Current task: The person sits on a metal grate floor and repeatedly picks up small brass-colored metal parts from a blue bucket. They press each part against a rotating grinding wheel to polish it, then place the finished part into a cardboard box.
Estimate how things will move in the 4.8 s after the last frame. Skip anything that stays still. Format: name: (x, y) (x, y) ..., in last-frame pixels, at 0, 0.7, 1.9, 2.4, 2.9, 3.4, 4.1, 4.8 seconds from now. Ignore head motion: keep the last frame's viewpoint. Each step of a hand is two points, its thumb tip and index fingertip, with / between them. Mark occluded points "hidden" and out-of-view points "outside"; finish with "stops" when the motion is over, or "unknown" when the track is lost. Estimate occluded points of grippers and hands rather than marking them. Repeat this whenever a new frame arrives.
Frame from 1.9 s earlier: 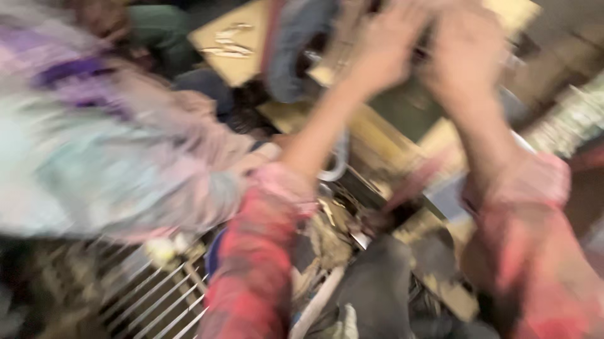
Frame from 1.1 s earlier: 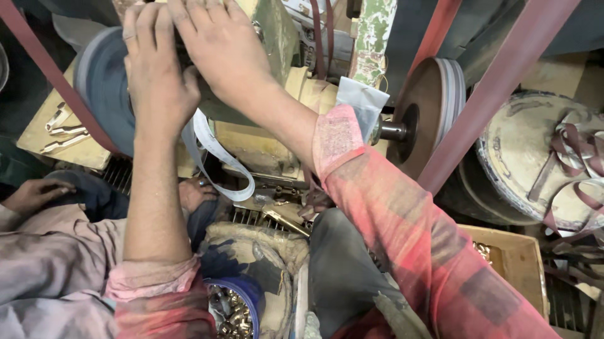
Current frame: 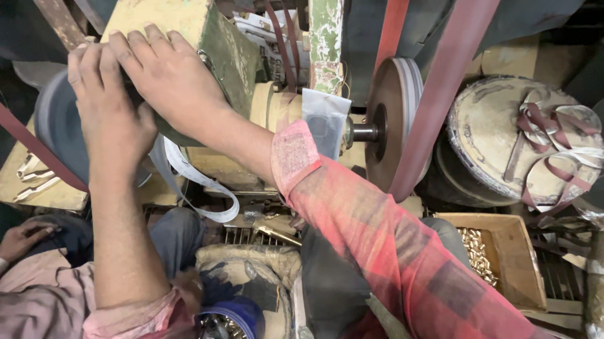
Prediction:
left hand: (140, 105)/(118, 50) (142, 97)/(116, 39) (151, 88)/(121, 32) (162, 88)/(131, 31) stops
right hand: (144, 76)/(118, 28) (146, 74)/(121, 25) (164, 71)/(132, 26) (176, 71)/(131, 17) (182, 76)/(135, 17) (185, 75)/(139, 17) stops

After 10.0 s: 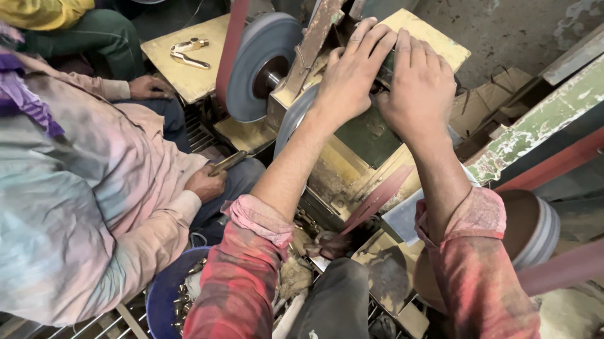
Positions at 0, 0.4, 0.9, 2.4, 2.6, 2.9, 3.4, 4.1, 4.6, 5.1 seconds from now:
small white cloth pad: (193, 283) (193, 283) (193, 283) (193, 283) (193, 283) (193, 283) (193, 283) (193, 283) (191, 270) (240, 292)
right hand: (387, 89)/(407, 28) (385, 92)/(407, 28) (385, 90)/(408, 28) (391, 99)/(399, 69) (381, 119)/(390, 89) (346, 303)/(350, 280) (351, 334)/(349, 323) outside/(348, 325) outside/(346, 327) (350, 338)/(348, 322)

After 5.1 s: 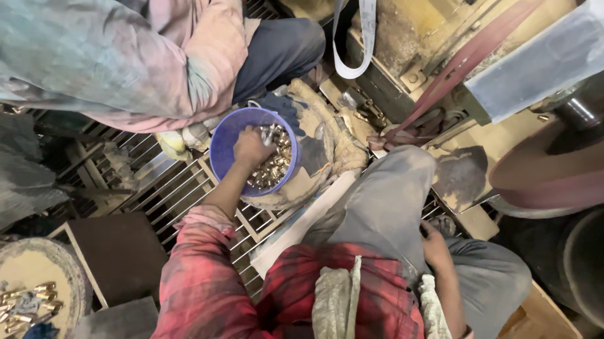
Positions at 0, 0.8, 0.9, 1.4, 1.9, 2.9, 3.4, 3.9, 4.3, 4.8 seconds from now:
metal holder rod with taped grip: (268, 138) (416, 216) (446, 230) (496, 275) (479, 263) (474, 253) (460, 252) (468, 259) (470, 245) (482, 245)
small white cloth pad: (294, 163) (396, 217) (424, 228) (392, 162) (391, 176) (390, 172) (387, 190) (457, 202) (451, 219) (456, 218)
small brass fitting: hidden (434, 213) (468, 231) (509, 266) (487, 248) (477, 232) (463, 234) (463, 238) (451, 225) (466, 223)
left hand: (273, 148)/(260, 134) (406, 229)/(414, 204) (431, 240)/(446, 220) (387, 176)/(395, 153) (384, 175)/(389, 161) (389, 161)/(382, 159) (375, 194)/(384, 176) (441, 208)/(446, 192) (447, 223)/(447, 215) (446, 208)/(452, 204)
right hand: (408, 229)/(409, 216) (419, 230)/(428, 209) (436, 233)/(446, 215) (485, 260)/(491, 251) (476, 257)/(484, 248) (473, 250)/(474, 237) (479, 255)/(464, 243) (489, 256)/(468, 246) (469, 248)/(471, 240) (482, 247)/(486, 239)

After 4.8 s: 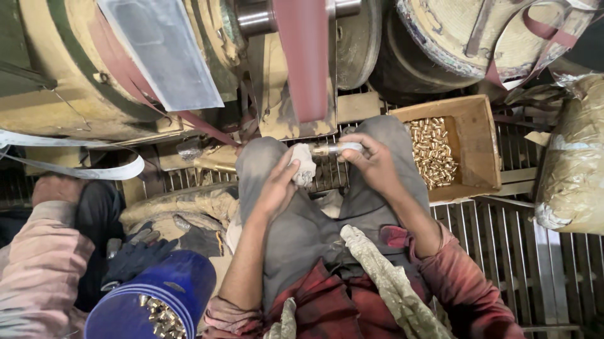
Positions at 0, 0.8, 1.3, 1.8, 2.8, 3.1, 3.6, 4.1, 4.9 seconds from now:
metal holder rod with taped grip: (345, 148) (346, 137) (348, 132) (353, 142) (334, 126) (336, 126) (340, 126) stops
small white cloth pad: (303, 165) (241, 172) (243, 185) (245, 197) (302, 144) (306, 145) (310, 146) stops
small brass fitting: (320, 150) (326, 139) (328, 134) (329, 143) (311, 131) (315, 132) (319, 133) hidden hidden
left hand: (296, 161)/(300, 147) (237, 172)/(239, 164) (252, 178)/(245, 166) (252, 201)/(239, 183) (309, 135)/(312, 133) (310, 134)/(313, 132) (312, 134)/(317, 129) (313, 125)/(317, 122) (313, 132)/(318, 128)
right hand: (344, 151)/(342, 142) (345, 141)/(342, 130) (349, 136)/(346, 127) (352, 149)/(351, 135) (331, 131)/(329, 119) (332, 128)/(330, 120) (333, 120)/(331, 123) (335, 102)/(329, 123) (334, 125)/(333, 120)

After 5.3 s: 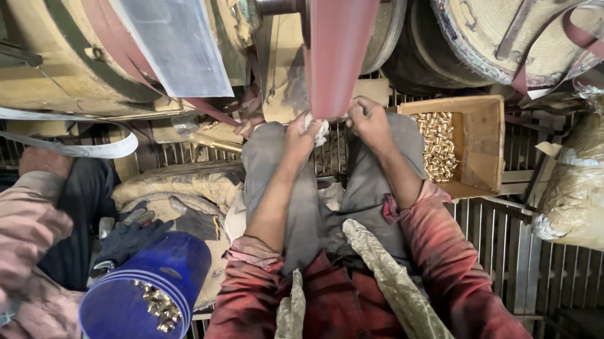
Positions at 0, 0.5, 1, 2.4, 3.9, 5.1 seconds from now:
metal holder rod with taped grip: (352, 113) (342, 111) (372, 181) (436, 146) (358, 163) (355, 99)
small white cloth pad: (318, 130) (316, 130) (280, 171) (121, 282) (273, 164) (321, 123)
small brass fitting: hidden (322, 112) (373, 158) hidden hidden hidden
small brass fitting: hidden hidden hidden (136, 255) (332, 160) hidden
left hand: (321, 116)/(323, 107) (320, 112)/(326, 113) (281, 172)/(277, 150) (142, 269)/(132, 260) (277, 171)/(274, 150) (326, 106)/(330, 103)
right hand: (349, 103)/(345, 110) (351, 89)/(344, 119) (385, 165)/(362, 168) (421, 155)/(437, 138) (352, 172)/(345, 157) (340, 99)/(340, 94)

